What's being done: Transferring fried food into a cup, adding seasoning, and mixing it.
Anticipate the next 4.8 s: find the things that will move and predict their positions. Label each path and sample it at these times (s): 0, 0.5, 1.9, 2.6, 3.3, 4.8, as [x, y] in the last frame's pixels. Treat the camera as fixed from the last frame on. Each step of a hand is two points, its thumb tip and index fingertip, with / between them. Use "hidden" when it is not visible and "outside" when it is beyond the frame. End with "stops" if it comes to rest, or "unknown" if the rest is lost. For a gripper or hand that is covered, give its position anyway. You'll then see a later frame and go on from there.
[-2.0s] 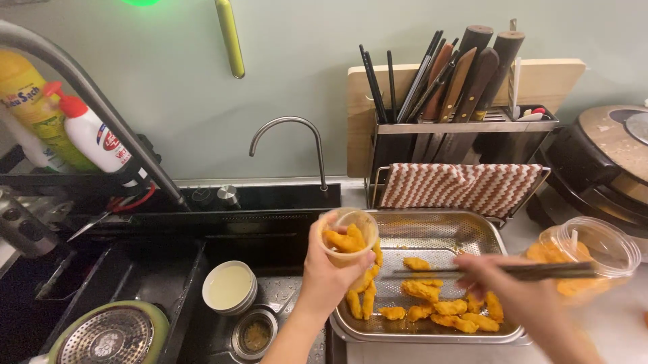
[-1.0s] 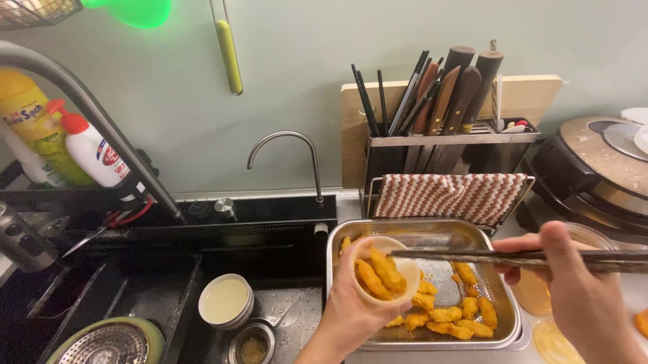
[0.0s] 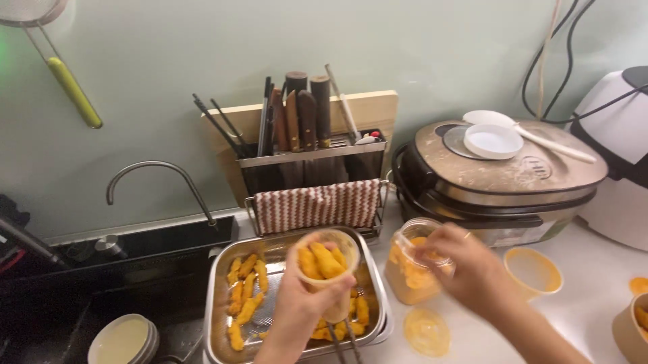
clear plastic cup: [327, 268] [395, 272] [436, 271] [411, 268] [417, 269] [423, 270]
small white plastic spoon: [405, 244] [433, 225] [467, 228] [459, 225] [462, 226] [470, 222]
golden fried food strip: [326, 260] [394, 267] hidden hidden hidden hidden
left hand: [350, 281]/[323, 236] [423, 284]/[388, 248] [465, 287]/[426, 248] [439, 281]/[401, 245] [442, 283]/[406, 246] [450, 283]/[416, 246]
right hand: [415, 270]/[409, 255] [432, 241]/[435, 236] [494, 221]/[485, 214] [475, 211]/[471, 206] [485, 210]/[478, 209] [501, 209]/[493, 207]

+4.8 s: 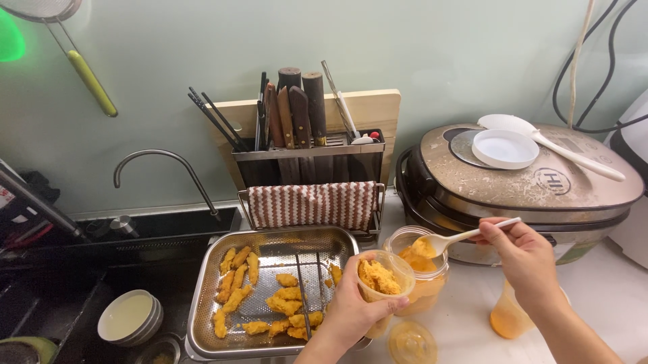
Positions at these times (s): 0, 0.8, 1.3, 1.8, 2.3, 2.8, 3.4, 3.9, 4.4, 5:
clear plastic cup: [384, 283] [391, 284] [371, 274] [420, 342] [425, 351] [415, 344] [412, 338] [422, 343] stops
small white plastic spoon: [461, 237] [436, 230] [428, 263] stops
clear round cup lid: [412, 344] [412, 344] [412, 344] [421, 345] [429, 346] [417, 340] [415, 331] [423, 336] stops
left hand: [406, 301]/[383, 257] [410, 303]/[387, 258] [399, 300]/[371, 251] outside/[409, 309] outside/[396, 318] [394, 333]/[401, 321] [392, 324]/[393, 312] [398, 315]/[406, 314] [400, 317]/[409, 317] [426, 343]/[412, 298]
right hand: [488, 227]/[482, 223] [459, 227]/[453, 217] [439, 279]/[470, 244] [463, 353]/[470, 343] [448, 323]/[446, 318] [433, 324]/[422, 302] [414, 342]/[414, 288] [440, 308]/[418, 311] [442, 300]/[416, 304] outside/[421, 309]

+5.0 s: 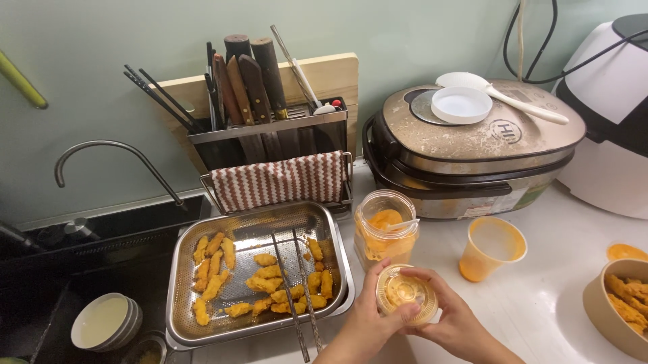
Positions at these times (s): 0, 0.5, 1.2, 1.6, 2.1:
clear plastic cup: [406, 299] [443, 236] [348, 261] [369, 209] [332, 228]
clear round cup lid: [406, 292] [476, 212] [361, 225] [385, 183] [343, 196]
left hand: [409, 301]/[392, 262] [310, 252]/[363, 244] [269, 261]/[310, 246] [241, 260]/[283, 247] [232, 260]/[268, 252]
right hand: [401, 330]/[401, 272] [462, 251]/[453, 220] [380, 243]/[376, 215] [384, 214]/[373, 197] [351, 225]/[351, 206]

